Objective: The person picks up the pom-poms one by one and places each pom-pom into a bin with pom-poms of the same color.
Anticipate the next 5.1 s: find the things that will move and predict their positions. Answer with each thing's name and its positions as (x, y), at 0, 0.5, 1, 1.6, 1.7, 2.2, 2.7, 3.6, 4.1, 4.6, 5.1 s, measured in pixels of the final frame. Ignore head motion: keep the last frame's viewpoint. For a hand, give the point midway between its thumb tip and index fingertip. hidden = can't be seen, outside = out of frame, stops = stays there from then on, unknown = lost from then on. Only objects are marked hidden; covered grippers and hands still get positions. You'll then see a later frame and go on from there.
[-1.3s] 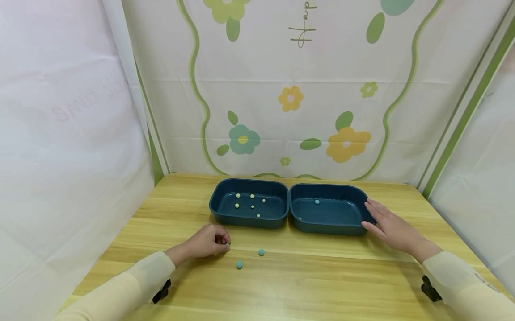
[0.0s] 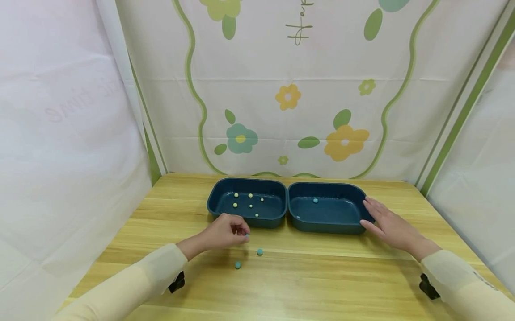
small teal pom-pom: (247, 235) (271, 227) (294, 211) (310, 196) (312, 194) (316, 190) (318, 194) hidden hidden hidden hidden
left hand: (248, 240) (272, 231) (297, 215) (314, 199) (316, 197) (319, 193) (320, 196) (319, 194) (309, 195) (291, 199) (270, 212)

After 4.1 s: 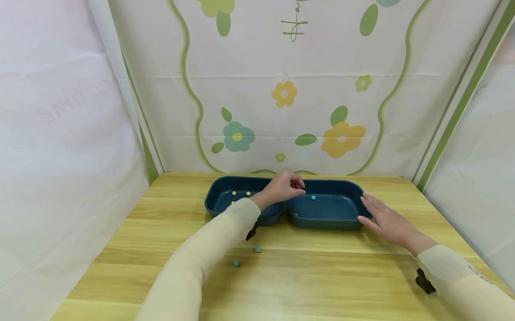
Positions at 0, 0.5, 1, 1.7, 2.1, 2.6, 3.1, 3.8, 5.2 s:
teal pom-pom: (237, 263) (237, 263) (237, 263) (237, 263) (237, 263) (236, 263) (235, 264) (235, 263) (266, 235)
left hand: (307, 193) (288, 197) (267, 210) (247, 232) (242, 250) (240, 264) (239, 269) (238, 269) (270, 238)

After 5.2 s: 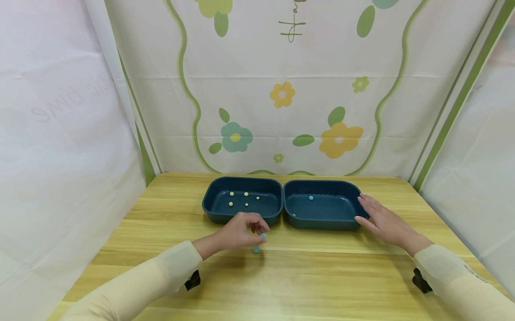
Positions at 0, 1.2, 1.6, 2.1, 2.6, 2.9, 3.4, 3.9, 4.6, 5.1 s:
teal pom-pom: (264, 235) (303, 202) (312, 194) (320, 192) (325, 193) (324, 197) hidden hidden hidden hidden
left hand: (268, 239) (308, 204) (316, 197) (325, 194) (329, 194) (328, 198) (326, 200) (326, 198) (308, 200) (277, 203)

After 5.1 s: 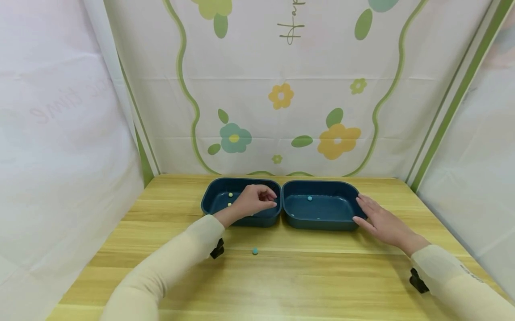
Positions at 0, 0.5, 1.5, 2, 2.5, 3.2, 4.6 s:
teal pom-pom: (254, 251) (254, 251) (254, 251) (255, 251) (256, 250) (267, 239) (307, 196)
left hand: (276, 203) (259, 216) (258, 251) (257, 255) (258, 256) (268, 243) (310, 199)

